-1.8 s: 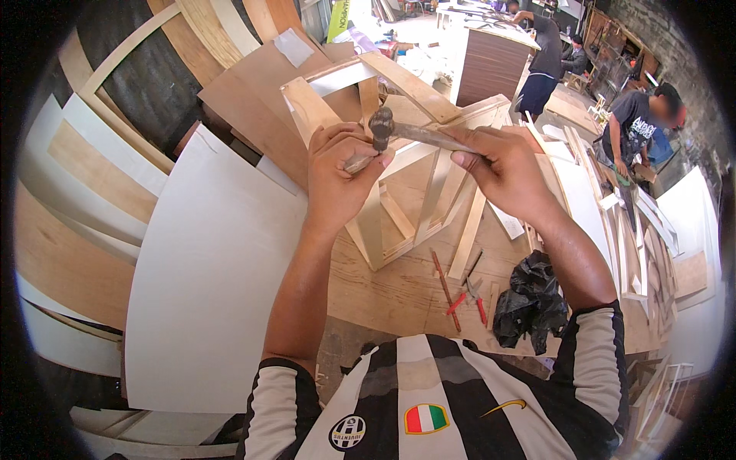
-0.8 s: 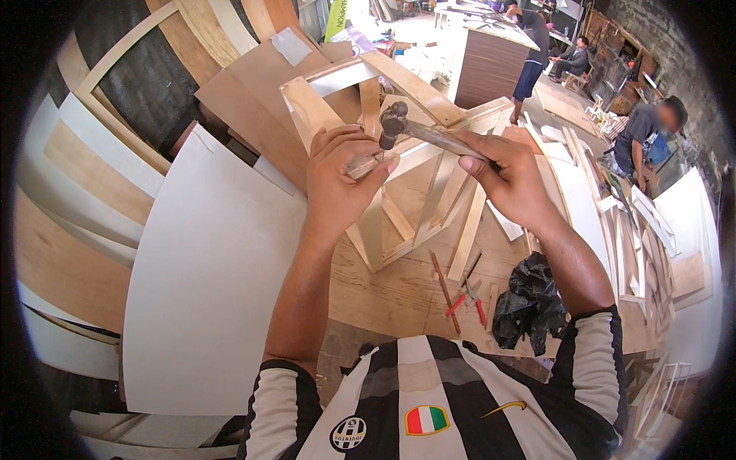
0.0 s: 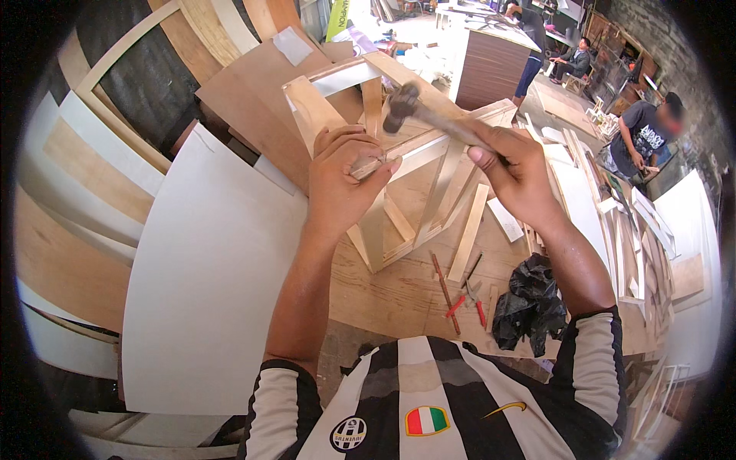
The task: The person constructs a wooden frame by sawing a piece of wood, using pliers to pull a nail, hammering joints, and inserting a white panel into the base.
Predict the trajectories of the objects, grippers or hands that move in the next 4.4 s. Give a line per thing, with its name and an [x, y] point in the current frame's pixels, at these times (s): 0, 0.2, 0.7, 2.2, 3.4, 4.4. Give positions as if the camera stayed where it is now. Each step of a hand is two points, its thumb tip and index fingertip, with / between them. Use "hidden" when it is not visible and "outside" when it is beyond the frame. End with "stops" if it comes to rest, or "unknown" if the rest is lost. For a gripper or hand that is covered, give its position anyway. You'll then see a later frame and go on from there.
hammer with wooden handle: [439, 121] [435, 127] [439, 119] [433, 125] [431, 114] [510, 135]
left hand: [392, 164]/[377, 157] [393, 165]/[378, 156] [393, 166]/[375, 142] [389, 166]/[359, 130] [390, 165]/[361, 129] [384, 168]/[372, 146]
right hand: [471, 157]/[460, 133] [466, 159]/[455, 131] [471, 152]/[465, 127] [465, 156]/[456, 132] [468, 146]/[456, 122] [515, 162]/[508, 156]

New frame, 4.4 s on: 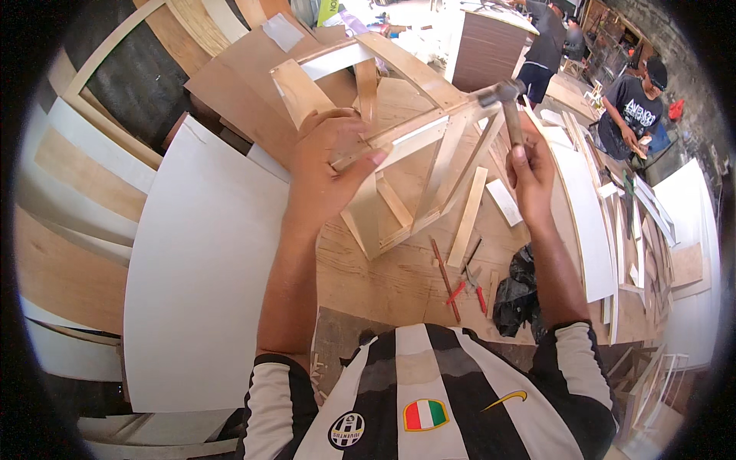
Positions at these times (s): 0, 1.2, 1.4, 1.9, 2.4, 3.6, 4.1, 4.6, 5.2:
wooden frame: [385, 140] [402, 149] [397, 150] [405, 149] [406, 146] [389, 143] [399, 134] [397, 119] [397, 129]
hammer with wooden handle: [511, 118] [509, 260] stops
flat wooden strip: [467, 216] [484, 196] [499, 196] [522, 208] stops
red-handled pliers: [467, 287] [467, 287] [467, 287] [470, 287] [500, 263] stops
reddish hacksaw blade: [445, 279] [445, 279] [445, 279] [439, 267] [487, 261] stops
left hand: [378, 155]/[364, 132] [331, 190]/[270, 162] [330, 189]/[262, 170] [353, 189]/[280, 164] [362, 187]/[286, 162] [268, 102]/[302, 104] [289, 94]/[301, 101] [292, 104]/[307, 99] [325, 171]/[321, 157]
right hand: [516, 147]/[509, 140] [479, 245]/[480, 239] [511, 243]/[514, 234] [428, 314]/[418, 295] [471, 272]/[479, 252] [509, 123]/[498, 121] [494, 80]/[479, 91] [502, 55]/[492, 54] [488, 57]/[481, 54]

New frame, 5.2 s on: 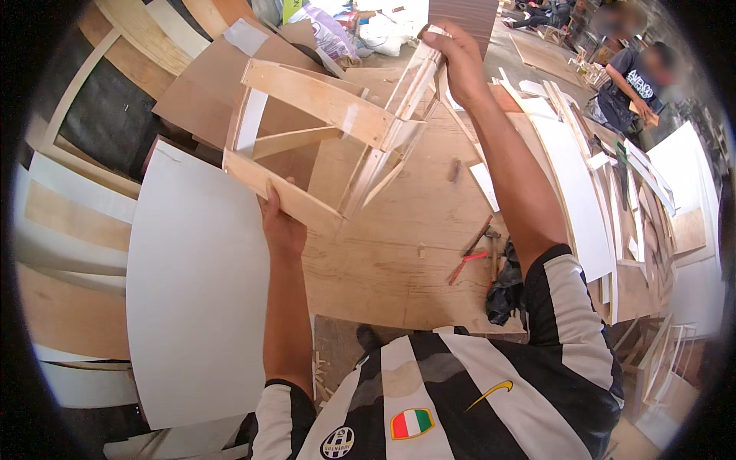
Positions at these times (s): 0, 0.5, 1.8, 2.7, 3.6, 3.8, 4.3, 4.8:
wooden frame: [339, 132] [319, 197] [338, 233] [356, 209] [370, 191] [370, 191] [373, 192] [376, 193]
left hand: [273, 188]/[271, 173] [290, 273]/[298, 265] [312, 300]/[317, 301] [314, 250]/[305, 230] [328, 233]/[318, 212] [329, 222]/[314, 200] [329, 226]/[321, 200] [330, 227]/[321, 200]
right hand: [424, 35]/[417, 34] [373, 176]/[374, 157] [400, 319]/[394, 294] [409, 207]/[417, 184] [425, 187]/[431, 173] [430, 195]/[437, 184] [438, 201]/[437, 191] [437, 200]/[436, 190]

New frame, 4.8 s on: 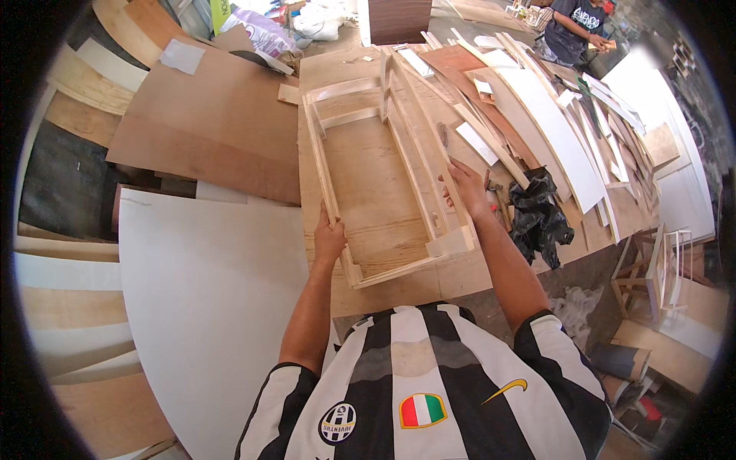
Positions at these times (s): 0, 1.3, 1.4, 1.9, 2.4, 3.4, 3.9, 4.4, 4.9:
wooden frame: [382, 175] [383, 178] [384, 176] [385, 183] [383, 183] [367, 177] stops
white panel with brown back: [495, 113] [495, 113] [495, 113] [495, 113] [495, 113] [495, 113] [495, 113] [495, 129] [502, 117]
left hand: [340, 223]/[322, 198] [352, 241]/[334, 226] [352, 249]/[339, 238] [351, 257]/[344, 240] [351, 249]/[337, 238] [424, 258]/[417, 240] [489, 233]/[477, 215] [522, 199]/[519, 182] [521, 206]/[517, 194]
right hand: [450, 167]/[443, 158] [472, 196]/[452, 194] [475, 214]/[453, 213] [472, 227]/[452, 226] [468, 224]/[450, 226] [504, 235]/[501, 233] [513, 182]/[514, 177] [518, 167]/[520, 157] [528, 159]/[531, 153]

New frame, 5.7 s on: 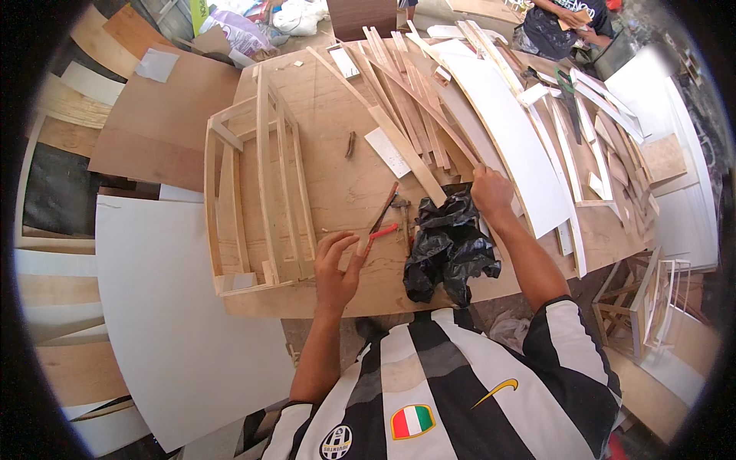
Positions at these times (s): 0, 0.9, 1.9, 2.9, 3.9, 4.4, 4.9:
wooden frame: [260, 190] [260, 190] [260, 190] [260, 190] [260, 190] [263, 192] [280, 184]
white panel with brown back: [435, 115] [440, 121] [381, 187] [333, 212] [159, 327] [164, 319] [186, 300]
left hand: [360, 251]/[355, 238] [343, 278]/[339, 269] [338, 267]/[342, 263] [294, 340]/[295, 337] [203, 398]/[205, 391] [188, 383]/[194, 380] [182, 345]/[189, 346]
right hand: [479, 177]/[481, 174] [514, 189]/[522, 195] [462, 254]/[457, 260] [407, 254]/[397, 255] [291, 309]/[301, 293] [294, 263]/[313, 237] [322, 237]/[331, 224]

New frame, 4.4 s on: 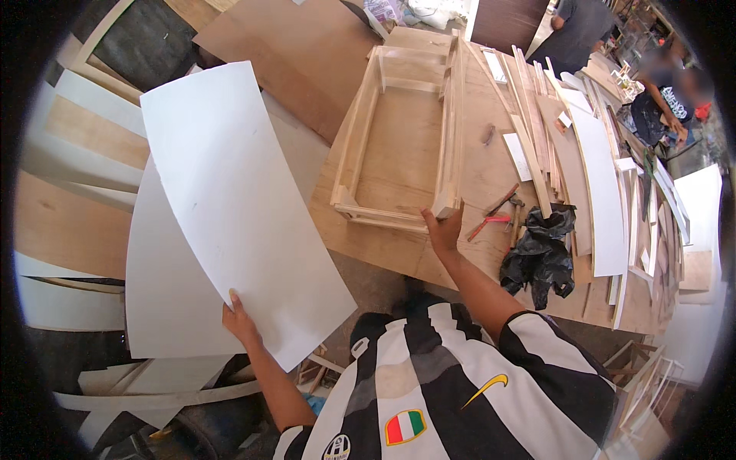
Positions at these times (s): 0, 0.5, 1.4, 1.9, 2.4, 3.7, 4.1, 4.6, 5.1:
wooden frame: [405, 136] [420, 137] [470, 154] [440, 147] [418, 140] [405, 137] stops
white panel with brown back: [241, 207] [271, 202] [362, 194] [402, 185] [398, 173] stops
left hand: [230, 292]/[236, 292] [239, 248]/[243, 252] [322, 210]/[322, 215] [350, 195]/[350, 200] [349, 181]/[355, 186] [354, 233]/[347, 221] [351, 233]/[342, 218] [355, 226]/[345, 213] [355, 226]/[345, 212]
right hand: [422, 210]/[449, 194] [455, 198]/[465, 191] [515, 209]/[527, 200] [483, 205]/[498, 194] [443, 210]/[461, 200] [421, 239]/[432, 219] [417, 236]/[433, 217] [421, 233]/[434, 212] [424, 230]/[435, 212]

